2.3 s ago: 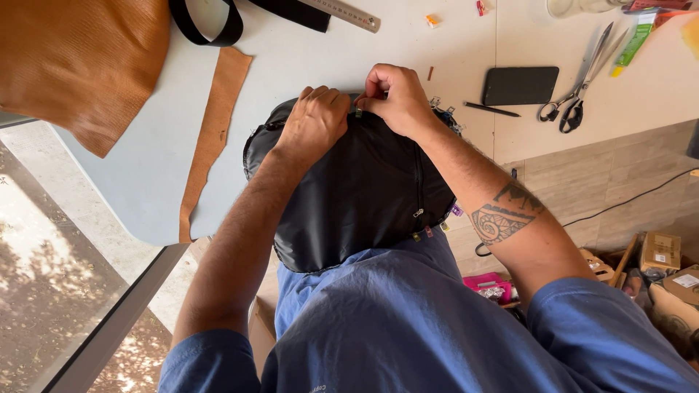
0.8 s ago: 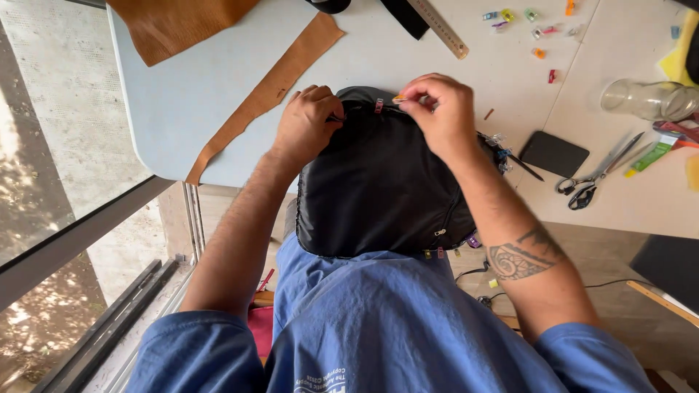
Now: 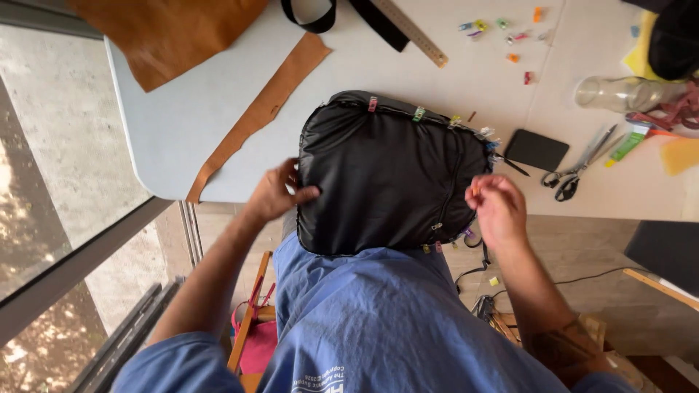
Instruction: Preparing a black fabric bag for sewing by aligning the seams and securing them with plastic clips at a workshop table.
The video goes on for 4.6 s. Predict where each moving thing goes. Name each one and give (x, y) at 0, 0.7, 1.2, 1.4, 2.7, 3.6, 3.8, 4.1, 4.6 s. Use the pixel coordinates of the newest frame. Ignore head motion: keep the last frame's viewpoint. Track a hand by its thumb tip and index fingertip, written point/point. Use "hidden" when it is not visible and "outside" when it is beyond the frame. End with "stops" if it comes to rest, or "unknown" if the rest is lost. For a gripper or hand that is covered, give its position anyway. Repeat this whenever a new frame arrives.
black fabric bag: (388, 177) (440, 170) (434, 162) (450, 175) (410, 235) (430, 242) (418, 240) (410, 233) (421, 228)
left hand: (318, 188)/(302, 161) (344, 164)/(331, 131) (365, 190)/(357, 191) (383, 197)/(366, 202) (370, 215)/(358, 200) (382, 241)/(347, 219) (389, 249)/(349, 233) (377, 229)/(356, 226) (426, 222)/(412, 215)
right hand: (481, 185)/(477, 184) (422, 258)/(430, 252) (398, 261)/(404, 257) (416, 247)/(427, 238) (428, 217)/(438, 216) (478, 217)/(478, 214) (450, 221)/(450, 219) (454, 221)/(458, 220) (473, 221)/(481, 216)

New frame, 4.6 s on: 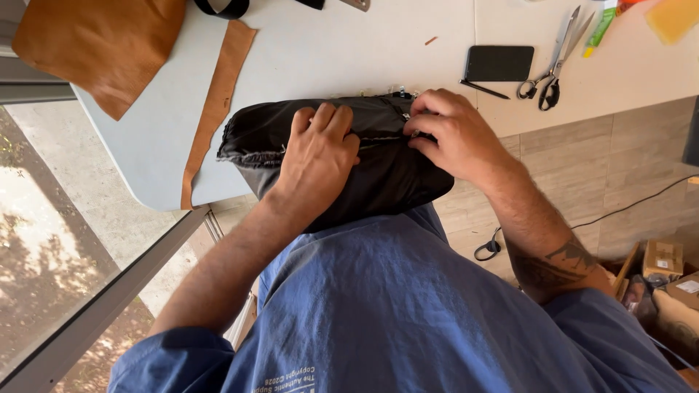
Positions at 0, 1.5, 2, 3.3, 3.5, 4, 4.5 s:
black fabric bag: (355, 159) (354, 153) (357, 152) (353, 153) (348, 153) (342, 161) (342, 148)
orange plastic clip: hidden hidden hidden hidden (372, 133) (357, 132) (342, 130)
left hand: (358, 153)/(342, 149) (342, 131)/(330, 144) (345, 134)/(342, 147) (319, 134)/(332, 153) (317, 136)/(331, 151) (329, 130)/(334, 148) (311, 130)/(322, 142)
right hand: (408, 140)/(411, 131) (399, 132)/(409, 131) (397, 132)/(408, 131) (415, 117)/(411, 112) (369, 136)/(374, 126) (360, 115)/(371, 133) (391, 121)/(391, 109)

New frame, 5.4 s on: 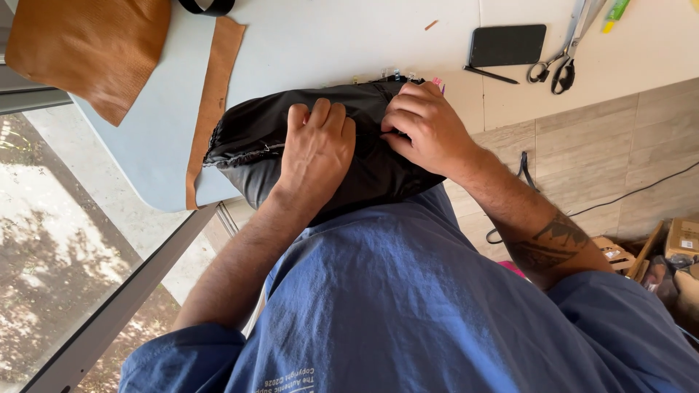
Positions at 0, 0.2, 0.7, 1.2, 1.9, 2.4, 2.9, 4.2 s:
black fabric bag: (349, 150) (350, 145) (350, 148) (351, 151) (343, 156) (347, 156) (348, 147) (326, 155)
red plastic clip: hidden hidden hidden hidden hidden hidden outside (367, 126)
left hand: (336, 123)/(338, 144) (343, 125)/(342, 141) (353, 133)/(337, 128) (356, 134)/(343, 127) (347, 152)/(332, 137) (340, 146)/(331, 143) (326, 131)/(331, 152) (336, 131)/(336, 144)
right hand: (382, 131)/(390, 130) (385, 129)/(390, 118) (371, 127)/(377, 121) (372, 130)/(376, 124) (361, 133)/(371, 132) (360, 134)/(373, 134) (391, 81)/(395, 78) (378, 117)/(379, 125)

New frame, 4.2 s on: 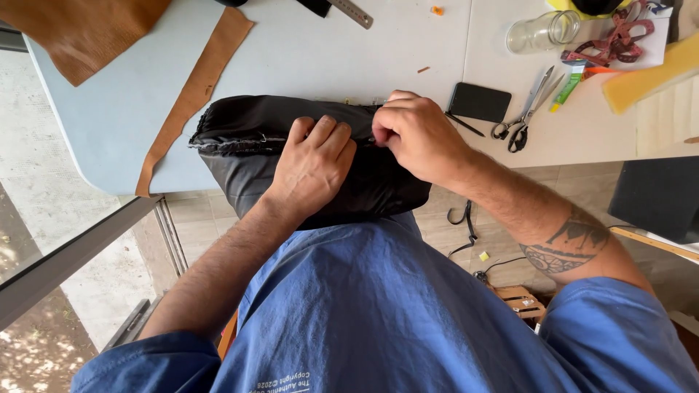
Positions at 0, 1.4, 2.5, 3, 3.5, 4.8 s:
black fabric bag: (328, 160) (293, 170) (285, 172) (293, 166) (297, 166) (306, 142)
red plastic clip: (376, 140) hidden hidden hidden hidden (360, 133)
left hand: (346, 138)/(339, 152) (253, 168)/(246, 171) (241, 160)/(238, 166) (244, 158)/(246, 165) (249, 158)/(252, 165) (231, 143)/(238, 151)
right hand: (382, 135)/(384, 142) (299, 155)/(297, 144) (293, 151)/(307, 155) (317, 154)/(323, 153) (322, 157)/(330, 157) (436, 17)/outside

